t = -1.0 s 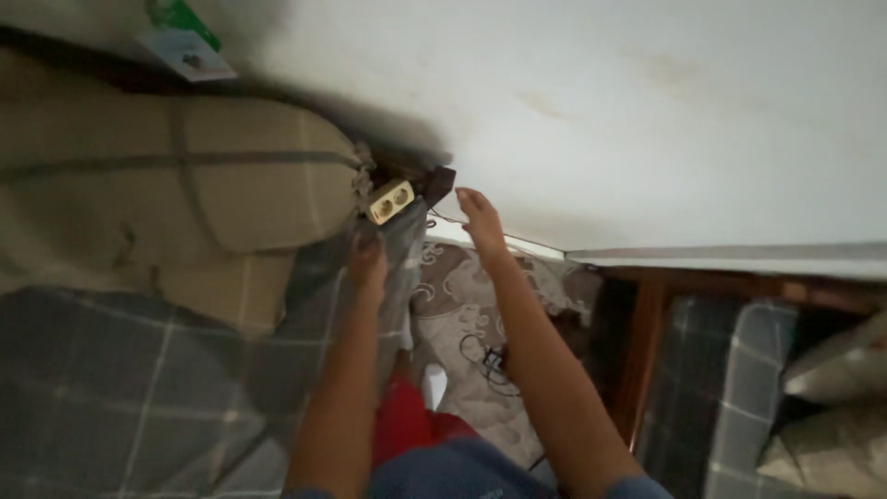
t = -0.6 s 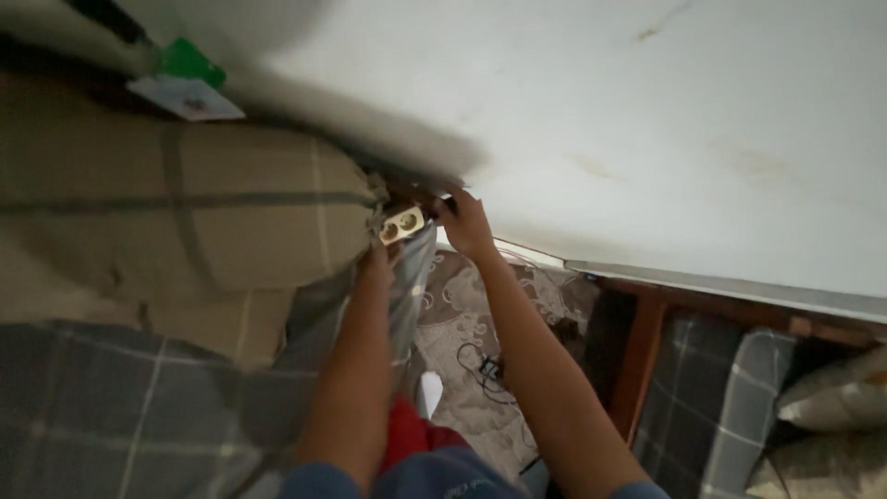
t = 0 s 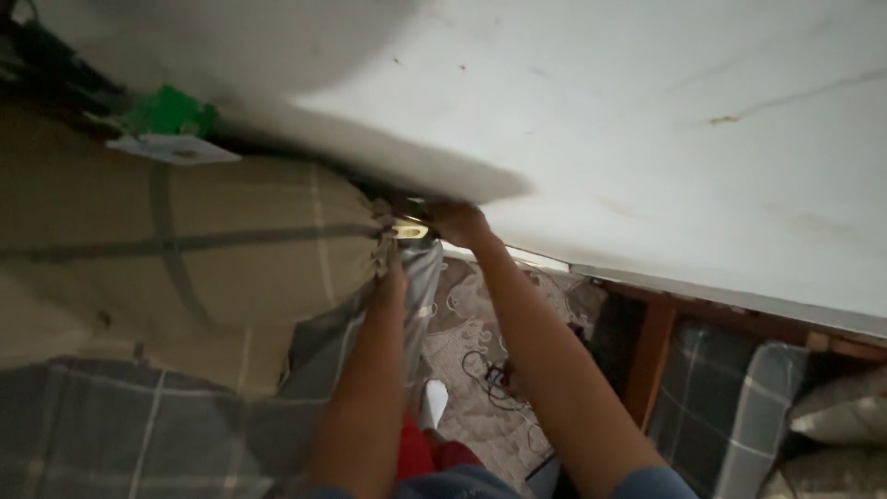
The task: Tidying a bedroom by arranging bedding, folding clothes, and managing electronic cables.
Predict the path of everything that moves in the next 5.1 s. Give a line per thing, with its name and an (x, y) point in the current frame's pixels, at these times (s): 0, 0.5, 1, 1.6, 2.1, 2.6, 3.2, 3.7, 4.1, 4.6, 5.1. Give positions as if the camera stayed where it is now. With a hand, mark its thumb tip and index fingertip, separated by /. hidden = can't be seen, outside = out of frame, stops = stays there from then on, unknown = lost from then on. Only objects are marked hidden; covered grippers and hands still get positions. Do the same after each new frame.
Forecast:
cream two-socket extension outlet with cord: (409, 229) (399, 212) (398, 204) (394, 205) (404, 192) (409, 190) (418, 192) (447, 201) (591, 260) (590, 309) (508, 276)
left hand: (399, 253)/(392, 222) (396, 246)/(396, 226) (371, 226)/(389, 211) (387, 231)/(389, 224) (395, 208)/(407, 208) (393, 199)/(404, 202) (381, 195)/(406, 184) (417, 192)/(434, 190) (516, 259)/(515, 230) (565, 334)/(561, 321) (534, 298)/(532, 298)
right hand: (422, 227)/(420, 203) (404, 202)/(407, 193) (407, 209)/(408, 189) (404, 227)/(401, 197) (408, 211)/(419, 211) (416, 210)/(429, 205) (430, 225)/(446, 193) (434, 222)/(458, 194) (609, 270)/(583, 252) (623, 341)/(579, 309) (535, 367)/(532, 362)

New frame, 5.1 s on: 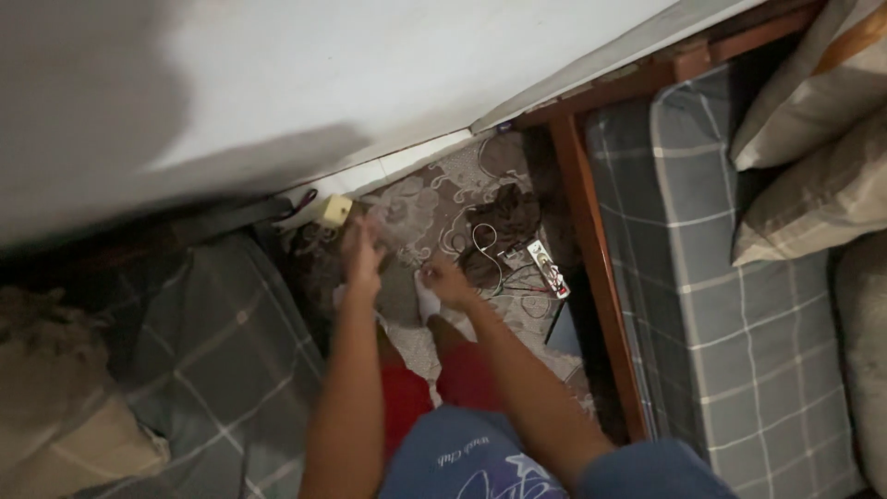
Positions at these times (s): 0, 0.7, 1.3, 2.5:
cream two-socket extension outlet with cord: (335, 211) (454, 182) (376, 193) (402, 173)
left hand: (356, 222)/(367, 218) (448, 222)/(446, 214) (423, 208)/(426, 212) (333, 274)/(316, 267)
right hand: (417, 278)/(421, 272) (448, 208)/(444, 200) (431, 211)/(424, 202) (381, 230)/(379, 228)

